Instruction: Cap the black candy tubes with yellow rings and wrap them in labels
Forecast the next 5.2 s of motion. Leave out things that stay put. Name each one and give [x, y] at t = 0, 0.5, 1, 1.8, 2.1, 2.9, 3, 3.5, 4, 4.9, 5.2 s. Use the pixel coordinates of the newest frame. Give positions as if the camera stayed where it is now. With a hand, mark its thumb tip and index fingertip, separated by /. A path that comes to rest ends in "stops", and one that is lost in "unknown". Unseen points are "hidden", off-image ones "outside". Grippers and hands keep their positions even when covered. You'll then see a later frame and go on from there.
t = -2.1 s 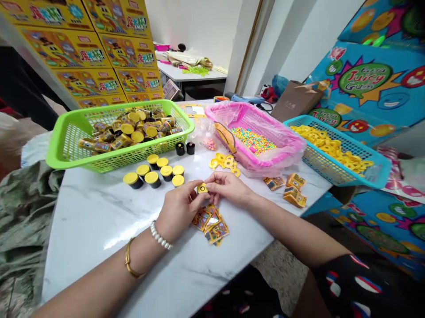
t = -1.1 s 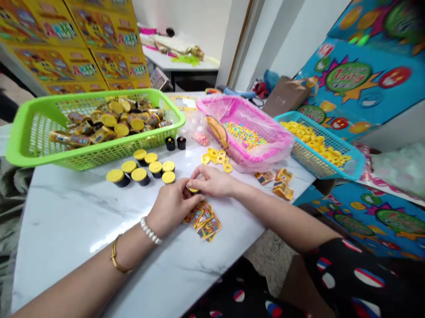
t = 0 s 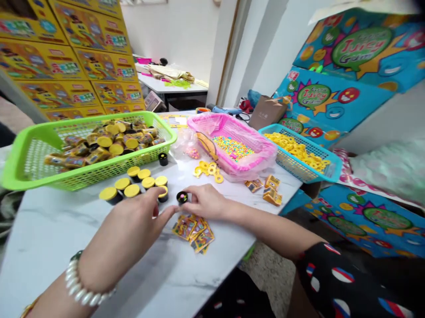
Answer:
black candy tube: [183, 198] [184, 201] [185, 202] [189, 205] [191, 206] [186, 208] [187, 212] [161, 190] [174, 185] stops
black candy tube: [163, 159] [163, 159] [163, 159] [163, 159] [163, 159] [163, 159] [163, 159] [160, 159] [191, 197] [188, 203] [188, 203]
yellow ring cap: hidden [219, 178] [202, 194] [190, 201] [192, 202] [186, 206] [187, 209] [162, 187] [177, 180] stops
yellow ring cap: hidden hidden hidden hidden hidden hidden hidden hidden hidden [199, 179] [192, 200]
left hand: [172, 208]/[163, 197] [188, 207]/[185, 199] [192, 209]/[189, 203] [192, 200]/[195, 212] [192, 203]/[195, 201] [190, 210]/[190, 205] [186, 210]/[184, 207] [171, 207]/[174, 204] [192, 213]/[192, 191] [191, 210]/[194, 201] [192, 211]/[197, 204]
right hand: [183, 207]/[183, 197] [219, 180]/[220, 177] [200, 189]/[203, 189] [186, 197]/[192, 196] [187, 197]/[193, 196] [183, 204]/[191, 199] [179, 205]/[187, 198] [159, 165]/[166, 163] [194, 205]/[191, 198] [201, 183]/[203, 184] [193, 200]/[194, 200]

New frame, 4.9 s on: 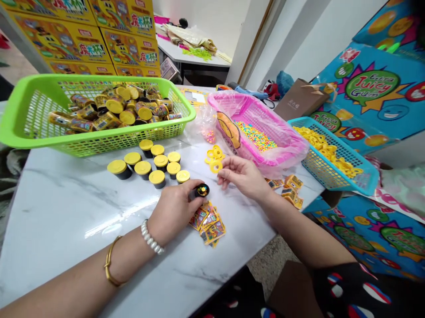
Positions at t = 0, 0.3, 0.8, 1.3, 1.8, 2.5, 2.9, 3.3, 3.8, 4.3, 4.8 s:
black candy tube: [183, 179] [183, 179] [183, 179] [183, 179] [183, 179] [183, 179] [183, 179] [183, 179] [183, 179] [184, 169] [186, 172]
black candy tube: [201, 191] [202, 192] [201, 194] [200, 194] [200, 195] [206, 197] [205, 194] [204, 197] [205, 199] [136, 215] [142, 252]
yellow ring cap: [183, 176] [183, 176] [183, 176] [183, 176] [183, 176] [183, 176] [183, 176] [183, 176] [183, 176] [189, 163] [186, 168]
yellow ring cap: [216, 166] [205, 188] [204, 191] [203, 190] [201, 191] [205, 193] [205, 190] [205, 192] [204, 191] [133, 206] [139, 241]
left hand: [203, 198]/[205, 189] [203, 200]/[209, 192] [203, 201]/[207, 196] [202, 201]/[205, 196] [203, 201]/[203, 197] [207, 186]/[207, 194] [209, 195]/[206, 187] [205, 199]/[209, 195] [207, 206]/[209, 192] [145, 215]/[142, 202] [151, 251]/[144, 233]
right hand: [218, 172]/[219, 172] [207, 189]/[207, 189] [205, 193]/[207, 188] [205, 190]/[205, 189] [200, 188]/[203, 188] [203, 188]/[204, 185] [208, 187]/[209, 181] [208, 191]/[206, 185] [209, 181]/[208, 182] [180, 166]/[187, 162] [197, 178]/[194, 165]

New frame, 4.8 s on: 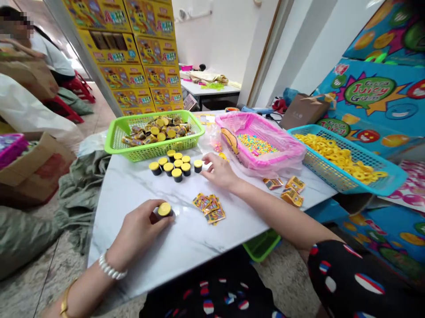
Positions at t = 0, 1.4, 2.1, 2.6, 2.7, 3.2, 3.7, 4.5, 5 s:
black candy tube: [165, 212] [165, 224] hidden hidden hidden [167, 213] [150, 196] [154, 202] [147, 202]
yellow ring cap: [164, 208] hidden hidden hidden hidden [168, 209] [161, 187] [163, 194] [157, 197]
yellow printed label sleeve: hidden [148, 217] [155, 216] [148, 223] [151, 220] [140, 212] [143, 207] [146, 210] [144, 207]
left hand: [171, 215]/[167, 206] [140, 218]/[145, 223] [147, 222]/[149, 221] [146, 227]/[145, 227] [152, 226]/[150, 223] [133, 212]/[142, 212] [137, 206]/[138, 210] [141, 207]/[143, 210] [139, 212]/[129, 199]
right hand: [203, 173]/[202, 164] [145, 213]/[157, 215] [154, 212]/[163, 217] [155, 221]/[155, 225] [156, 220]/[156, 225] [172, 212]/[166, 209] [157, 193]/[161, 186] [160, 200]/[165, 191] [158, 207]/[157, 193]

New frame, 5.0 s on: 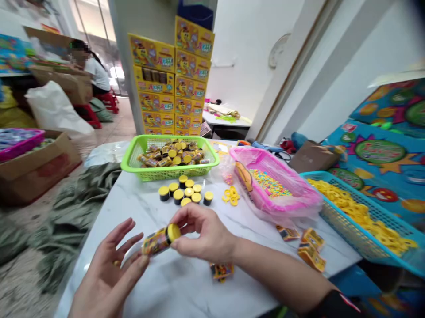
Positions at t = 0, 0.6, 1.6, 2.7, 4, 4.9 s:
black candy tube: [163, 239] [170, 221] [175, 230] hidden hidden hidden
yellow ring cap: [173, 233] [180, 219] [180, 229] hidden hidden hidden
yellow printed label sleeve: [156, 243] [166, 221] [173, 232] hidden hidden hidden
yellow printed label sleeve: hidden hidden hidden hidden [187, 224] [190, 233]
left hand: [150, 248]/[139, 226] [178, 223]/[178, 214] [179, 221]/[179, 226] [189, 235]/[188, 237] [187, 224]/[184, 233] [187, 236]/[187, 236]
right hand: [173, 247]/[174, 227] [184, 228]/[180, 218] [178, 229]/[182, 224] [232, 224]/[230, 217] [187, 227]/[190, 220] [187, 235]/[189, 241]

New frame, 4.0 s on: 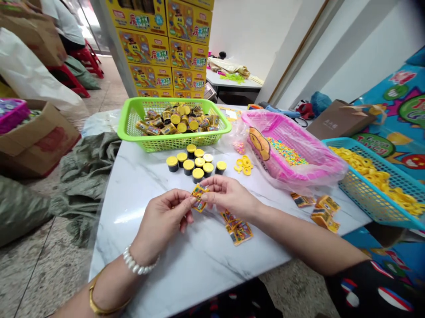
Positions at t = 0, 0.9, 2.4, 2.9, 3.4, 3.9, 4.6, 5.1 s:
black candy tube: [198, 177] [198, 177] [195, 179] [197, 182] [191, 191] [191, 196] [182, 200] hidden
yellow ring cap: [198, 173] [198, 173] [204, 175] [205, 180] [200, 190] [201, 195] [192, 200] hidden
yellow printed label sleeve: [199, 197] [203, 205] [180, 184] [187, 185] [185, 192] [189, 196] [178, 200] hidden
left hand: [200, 197]/[196, 205] [201, 209]/[200, 208] [176, 189]/[177, 183] [180, 187]/[179, 183] [192, 195]/[192, 187] [200, 203]/[197, 189] [191, 194]/[191, 199] [184, 186]/[185, 190]
right hand: [199, 200]/[201, 192] [199, 207]/[202, 213] [200, 178]/[203, 177] [198, 189]/[204, 175] [206, 195]/[195, 186] [198, 196]/[195, 183] [188, 202]/[188, 195] [183, 164]/[182, 157]

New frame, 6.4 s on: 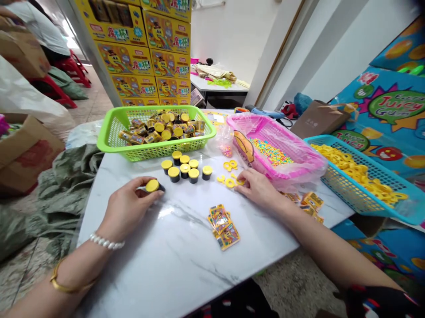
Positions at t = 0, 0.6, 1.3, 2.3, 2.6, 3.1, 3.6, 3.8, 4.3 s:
black candy tube with yellow cap: [154, 187] [172, 206] [174, 212] stops
yellow printed label sleeve: [218, 215] [218, 215] [218, 215] [209, 223] [197, 211] [195, 218] [209, 208] [203, 210] [200, 221]
left hand: [166, 191]/[158, 184] [180, 215]/[176, 205] [180, 219]/[177, 208] [204, 224]/[201, 227] [190, 216]/[187, 222] [184, 223]/[180, 216] [189, 226]/[188, 228] [186, 232]/[185, 237] [179, 243]/[179, 248]
right hand: [236, 185]/[238, 182] [238, 190]/[237, 187] [222, 208]/[222, 207] [211, 217]/[207, 208] [192, 210]/[199, 216] [193, 223]/[198, 232] [203, 207]/[203, 206] [200, 213]/[207, 225] [194, 219]/[196, 223]

